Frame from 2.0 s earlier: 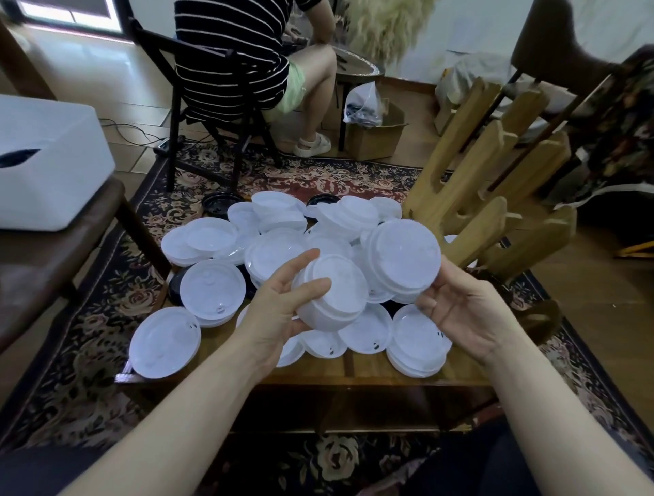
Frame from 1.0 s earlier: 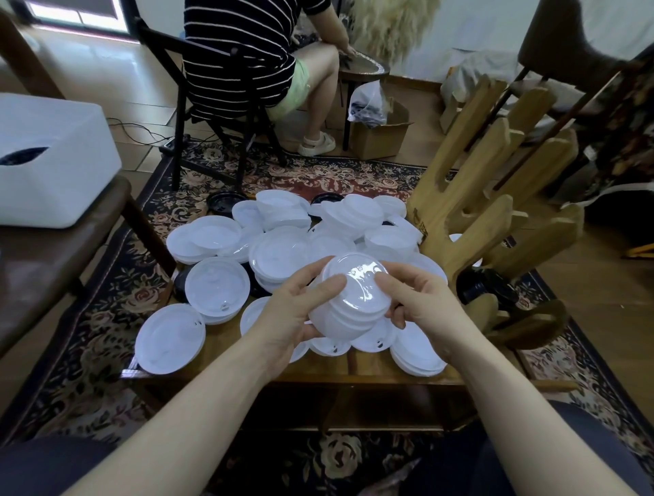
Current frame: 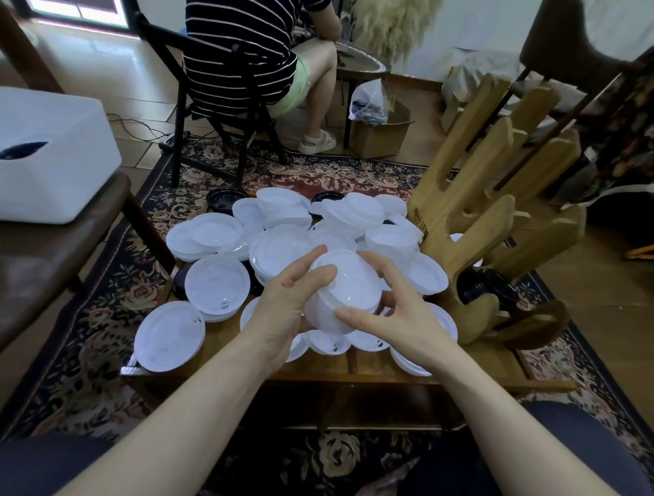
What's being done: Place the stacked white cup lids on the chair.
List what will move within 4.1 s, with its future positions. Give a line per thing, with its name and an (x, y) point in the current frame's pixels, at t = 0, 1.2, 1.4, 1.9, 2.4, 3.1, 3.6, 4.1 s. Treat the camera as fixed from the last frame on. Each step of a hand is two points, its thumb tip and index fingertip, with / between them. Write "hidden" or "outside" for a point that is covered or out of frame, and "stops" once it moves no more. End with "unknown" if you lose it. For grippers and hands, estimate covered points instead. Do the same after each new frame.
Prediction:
stack of white cup lids: (341, 296) (336, 292) (334, 288) (328, 291) (347, 316) (347, 309) (348, 308) (329, 287)
white cup lid: hidden (394, 241) (381, 256) (366, 286) (372, 292) (364, 299) (361, 298) hidden
left hand: (337, 270)/(332, 246) (331, 270)/(327, 249) (325, 265)/(321, 247) (325, 266)/(322, 248) (342, 282)/(349, 268) (334, 271)/(345, 260) (351, 283)/(344, 260) (324, 274)/(316, 248)
right hand: (336, 311)/(354, 253) (426, 233)/(432, 236) (410, 271)/(407, 233) (358, 324)/(356, 255) (373, 321)/(351, 262) (351, 326)/(345, 267) (334, 324)/(344, 261) (394, 245)/(394, 223)

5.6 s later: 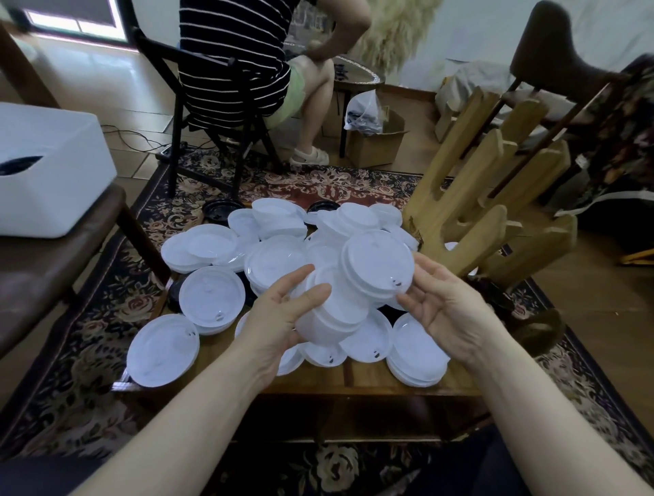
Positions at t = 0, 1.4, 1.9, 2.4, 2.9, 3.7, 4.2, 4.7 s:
stack of white cup lids: (330, 306) (340, 313) (326, 294) (322, 293) (325, 294) (327, 305) (331, 305) (335, 302)
white cup lid: (377, 264) (355, 300) hidden hidden hidden hidden hidden hidden
white cup lid: hidden (388, 264) (388, 267) (392, 264) (406, 246) (358, 271) (357, 283) (355, 287)
left hand: (329, 288)/(318, 263) (342, 287)/(339, 272) (325, 283)/(310, 256) (316, 275)/(305, 256) (319, 278)/(308, 258) (335, 285)/(321, 259) (330, 285)/(325, 261) (323, 282)/(327, 263)
right hand: (405, 267)/(398, 253) (316, 314)/(361, 275) (394, 281)/(394, 265) (396, 272)/(401, 278) (417, 243)/(420, 253) (354, 293)/(369, 258) (334, 301)/(350, 247) (331, 312)/(352, 254)

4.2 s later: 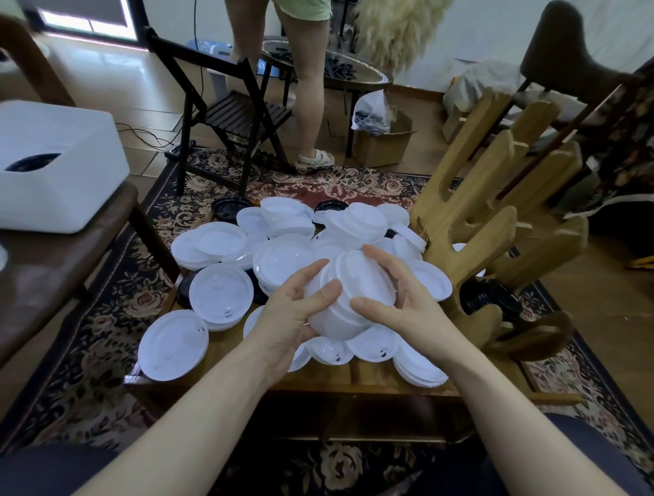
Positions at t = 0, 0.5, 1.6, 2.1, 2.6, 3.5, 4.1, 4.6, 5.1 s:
stack of white cup lids: (339, 304) (343, 301) (342, 301) (319, 286) (318, 290) (329, 303) (330, 304) (341, 306) (342, 308)
white cup lid: (387, 280) (387, 280) (387, 280) (387, 280) (383, 281) (361, 265) (360, 288) (361, 292) (361, 296)
left hand: (339, 284)/(333, 260) (332, 281)/(336, 262) (331, 277)/(335, 258) (318, 268)/(304, 251) (313, 271)/(303, 253) (328, 277)/(315, 256) (329, 280)/(328, 261) (331, 280)/(335, 269) (329, 279)/(333, 267)
right hand: (343, 300)/(359, 246) (340, 310)/(360, 254) (337, 316)/(356, 252) (376, 287)/(389, 234) (395, 329)/(389, 317) (385, 285)/(381, 243) (348, 326)/(355, 244) (342, 312)/(350, 246) (344, 319)/(347, 251)

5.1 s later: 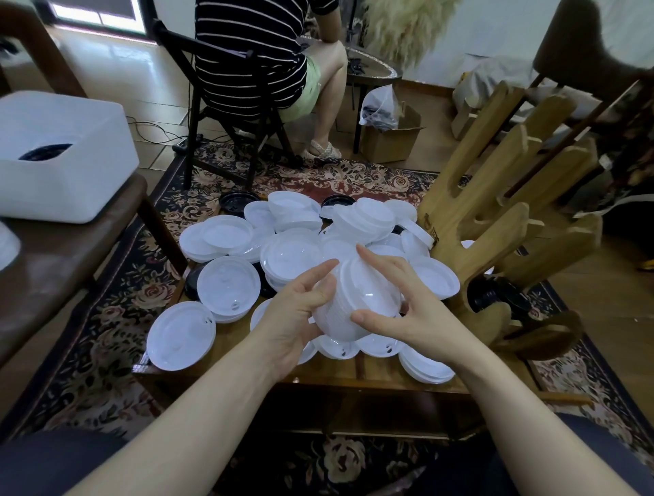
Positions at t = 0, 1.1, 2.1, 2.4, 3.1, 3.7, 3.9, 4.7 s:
stack of white cup lids: (349, 303) (359, 302) (346, 285) (347, 289) (348, 296) (354, 295) (355, 296) (323, 281)
white cup lid: (436, 277) (436, 277) (434, 243) (394, 249) (377, 271) (375, 278) (375, 281) hidden
left hand: (337, 273)/(341, 262) (355, 292)/(352, 259) (351, 272)/(331, 237) (348, 270)/(332, 236) (348, 271)/(342, 245) (344, 273)/(347, 251) (351, 277)/(349, 252) (316, 263)/(309, 243)
right hand: (352, 313)/(356, 245) (357, 329)/(369, 249) (453, 249)/(449, 247) (422, 260)/(401, 237) (372, 294)/(381, 241) (358, 301)/(377, 253) (361, 304)/(377, 252) (367, 360)/(372, 336)

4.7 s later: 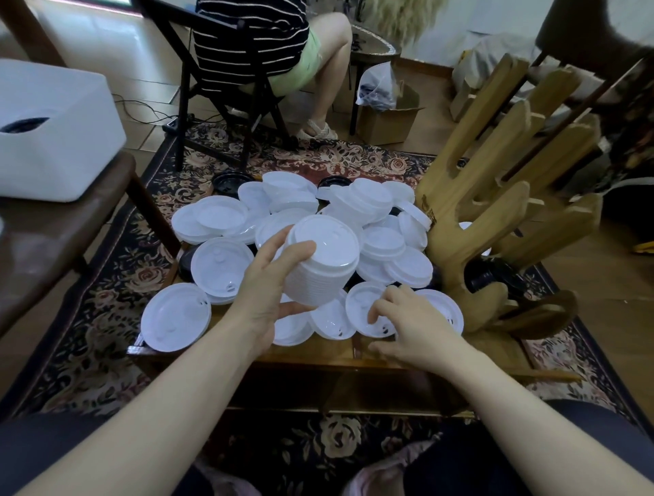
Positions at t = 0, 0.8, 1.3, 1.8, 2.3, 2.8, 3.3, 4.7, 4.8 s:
stack of white cup lids: (320, 261) (334, 269) (342, 275) (351, 276) (353, 274) (352, 276) (337, 271) (345, 277) (346, 278)
white cup lid: (372, 309) (404, 219) (374, 235) (382, 249) (377, 259) (367, 264) hidden hidden hidden
white cup lid: (435, 314) (435, 314) (435, 314) (435, 314) (433, 315) (432, 315) (431, 316) (409, 234) (408, 236)
left hand: (313, 243)/(306, 222) (331, 253)/(323, 230) (340, 253)/(338, 225) (351, 247)/(345, 228) (348, 244)/(345, 230) (351, 263)/(344, 234) (326, 251)/(326, 223) (340, 247)/(340, 224) (341, 248)/(340, 225)
right hand: (364, 341)/(369, 317) (429, 240)/(415, 215) (382, 268)/(389, 215) (363, 276)/(379, 213) (346, 279)/(376, 226) (353, 298)/(364, 223) (414, 324)/(418, 273) (421, 254)/(408, 208) (428, 254)/(403, 211)

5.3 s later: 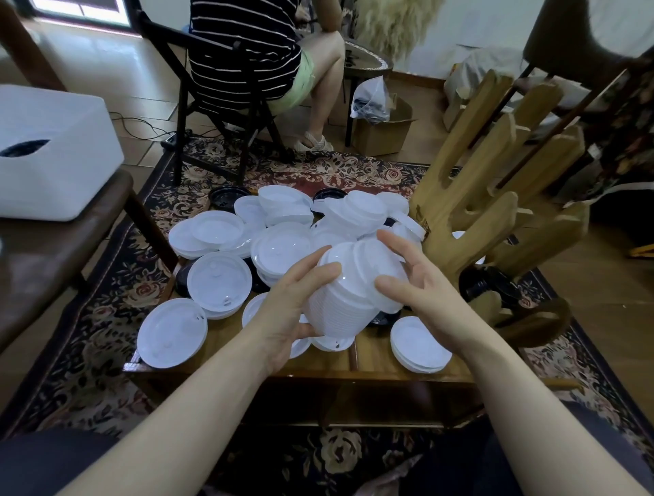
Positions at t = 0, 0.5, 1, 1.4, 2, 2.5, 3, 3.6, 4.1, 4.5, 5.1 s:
white cup lid: (382, 273) (373, 274) (369, 277) (350, 266) hidden hidden hidden hidden hidden hidden hidden
white cup lid: (421, 343) (421, 343) (421, 343) (421, 343) (418, 339) (441, 264) (418, 239) (380, 259) (370, 273) (367, 278) hidden
left hand: (339, 265)/(342, 244) (339, 259)/(344, 246) (346, 265)/(345, 249) (334, 267)/(335, 243) (323, 269)/(327, 241) (330, 268)/(330, 244) (341, 269)/(338, 241) (335, 262)/(343, 244) (344, 254)/(350, 251) (350, 277)/(349, 255) (322, 271)/(328, 244)
right hand: (370, 286)/(373, 233) (357, 291)/(365, 233) (342, 298)/(359, 241) (377, 297)/(383, 239) (403, 370)/(406, 303) (443, 258)/(435, 219) (432, 239)/(402, 215) (370, 298)/(381, 233) (357, 311)/(366, 241) (349, 316)/(365, 248) (404, 373)/(408, 315)

